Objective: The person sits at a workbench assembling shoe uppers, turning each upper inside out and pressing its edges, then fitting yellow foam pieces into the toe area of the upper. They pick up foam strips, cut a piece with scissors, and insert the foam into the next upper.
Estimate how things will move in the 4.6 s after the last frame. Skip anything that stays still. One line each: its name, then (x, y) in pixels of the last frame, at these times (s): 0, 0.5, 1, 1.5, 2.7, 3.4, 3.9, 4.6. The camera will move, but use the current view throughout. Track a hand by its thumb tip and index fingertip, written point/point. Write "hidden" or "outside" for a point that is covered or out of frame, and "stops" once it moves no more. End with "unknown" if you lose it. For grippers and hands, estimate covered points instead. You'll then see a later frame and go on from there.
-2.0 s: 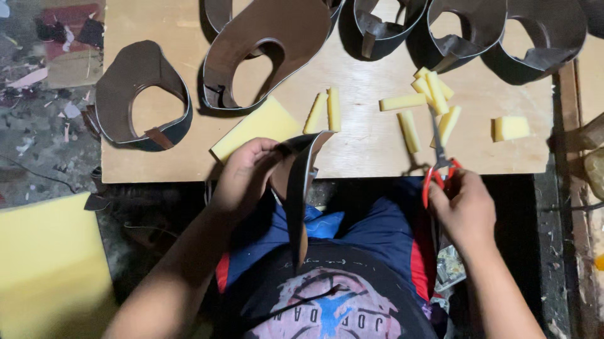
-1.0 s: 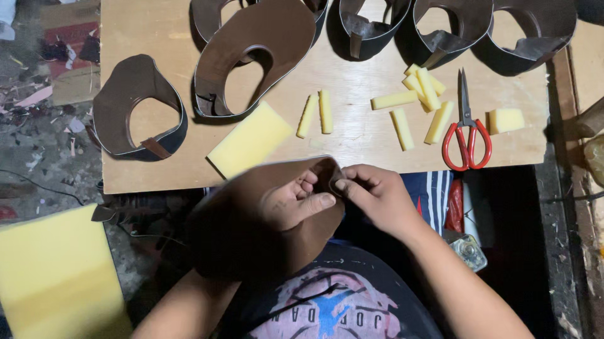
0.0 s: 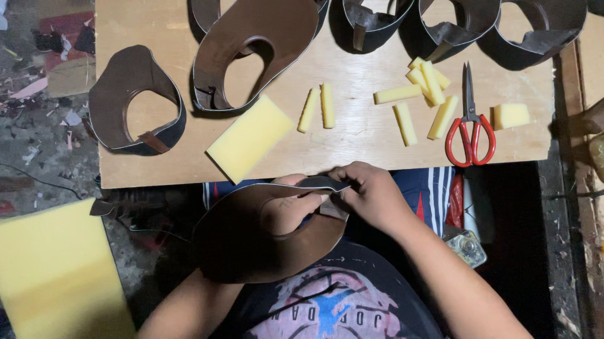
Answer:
brown and black shoe upper: (269, 231) (275, 230) (284, 230) (279, 225) (277, 183) (282, 176) (289, 193) (303, 207)
wide yellow foam strip: (443, 117) (443, 117) (443, 117) (443, 117) (449, 118) (332, 166) (328, 169) hidden
left hand: (322, 201)/(327, 197) (324, 220)/(336, 199) (337, 212)/(342, 187) (324, 200)/(328, 187) (317, 166)/(319, 143) (318, 163)/(321, 142) (313, 172)/(317, 159) (326, 181)/(328, 165)
right hand: (340, 192)/(335, 175) (335, 187)/(334, 169) (338, 191)/(330, 170) (327, 191)/(322, 185) (442, 118)/(452, 112) (335, 169)/(342, 165) (331, 156)/(337, 156) (324, 173)/(330, 163)

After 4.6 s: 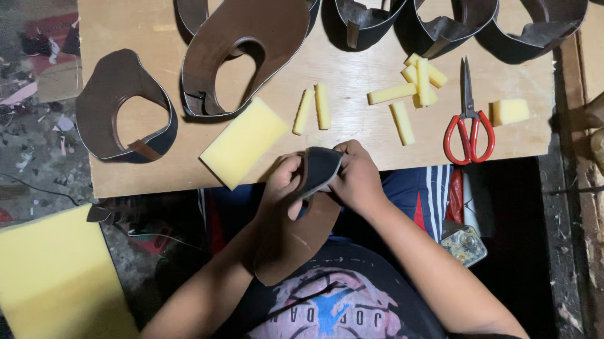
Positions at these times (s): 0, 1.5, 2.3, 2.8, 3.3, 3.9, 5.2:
red-handled scissors: (468, 114) (468, 114) (468, 117) (399, 164) (381, 169) (384, 168) (379, 162)
wide yellow foam strip: hidden (364, 154) (327, 127) (359, 104) (359, 105) (359, 107) (369, 116)
left hand: (322, 185)/(324, 169) (267, 150)/(264, 132) (322, 135)/(325, 111) (350, 114)/(349, 96) (350, 116)/(351, 101) (350, 115)/(354, 106) (362, 129)/(352, 88)
right hand: (320, 176)/(327, 165) (376, 152)/(378, 145) (456, 146)/(476, 140) (385, 201)/(388, 177) (371, 208)/(372, 174) (378, 203)/(376, 179) (378, 188)/(371, 173)

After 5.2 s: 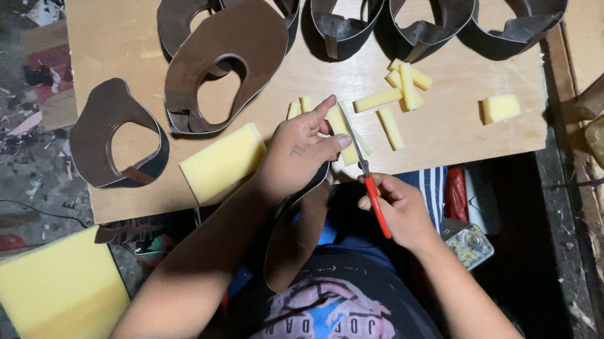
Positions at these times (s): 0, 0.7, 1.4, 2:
red-handled scissors: (365, 171) (448, 121) (441, 121) (441, 121)
wide yellow foam strip: (342, 134) (282, 136) (366, 148) (323, 172)
left hand: (345, 141)/(333, 100) (280, 143)/(276, 127) (252, 153)/(259, 144) (317, 185)/(316, 162)
right hand: (369, 196)/(363, 181) (432, 145)/(454, 148) (362, 158)/(356, 148) (329, 183)/(330, 176)

